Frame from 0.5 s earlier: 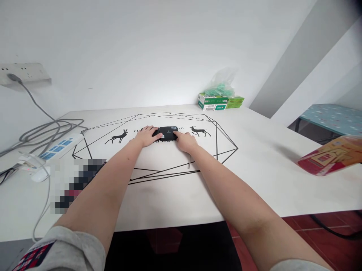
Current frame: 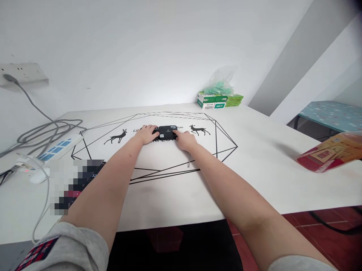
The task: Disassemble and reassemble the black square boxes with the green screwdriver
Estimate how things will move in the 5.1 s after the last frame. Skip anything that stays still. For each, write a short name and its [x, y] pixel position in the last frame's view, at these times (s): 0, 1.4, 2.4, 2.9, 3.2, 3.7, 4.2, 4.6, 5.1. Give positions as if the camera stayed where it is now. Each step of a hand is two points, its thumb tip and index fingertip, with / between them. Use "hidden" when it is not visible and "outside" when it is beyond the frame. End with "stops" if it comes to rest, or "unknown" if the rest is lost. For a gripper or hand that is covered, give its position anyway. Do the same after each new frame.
black square box with white label: [152, 134] [153, 149] [155, 147] [163, 156] [166, 157] [171, 158] [171, 158] [174, 161] [175, 162]
green-handled screwdriver: hidden hidden [181, 145] [181, 145] [186, 151] [198, 149] [188, 132] [167, 133] [166, 135]
left hand: [158, 132]/[157, 127] [167, 157]/[160, 140] [150, 138]/[149, 130] [162, 174]/[159, 143] [163, 173]/[159, 145] [169, 175]/[160, 147] [169, 175]/[159, 147] [174, 177]/[161, 150] [173, 180]/[162, 150]
right hand: [178, 138]/[173, 131] [177, 140]/[173, 131] [154, 163]/[152, 133] [162, 168]/[157, 145] [178, 146]/[183, 137] [185, 142]/[190, 134] [185, 127]/[188, 121] [166, 129]/[169, 119] [164, 132]/[166, 121]

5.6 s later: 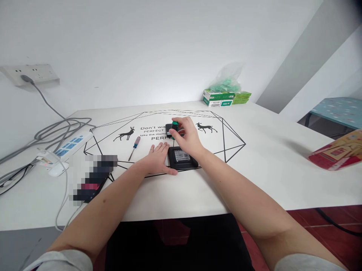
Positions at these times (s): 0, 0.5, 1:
right hand: [171, 130]/[170, 121] [178, 128]/[169, 122] [172, 129]/[174, 123]

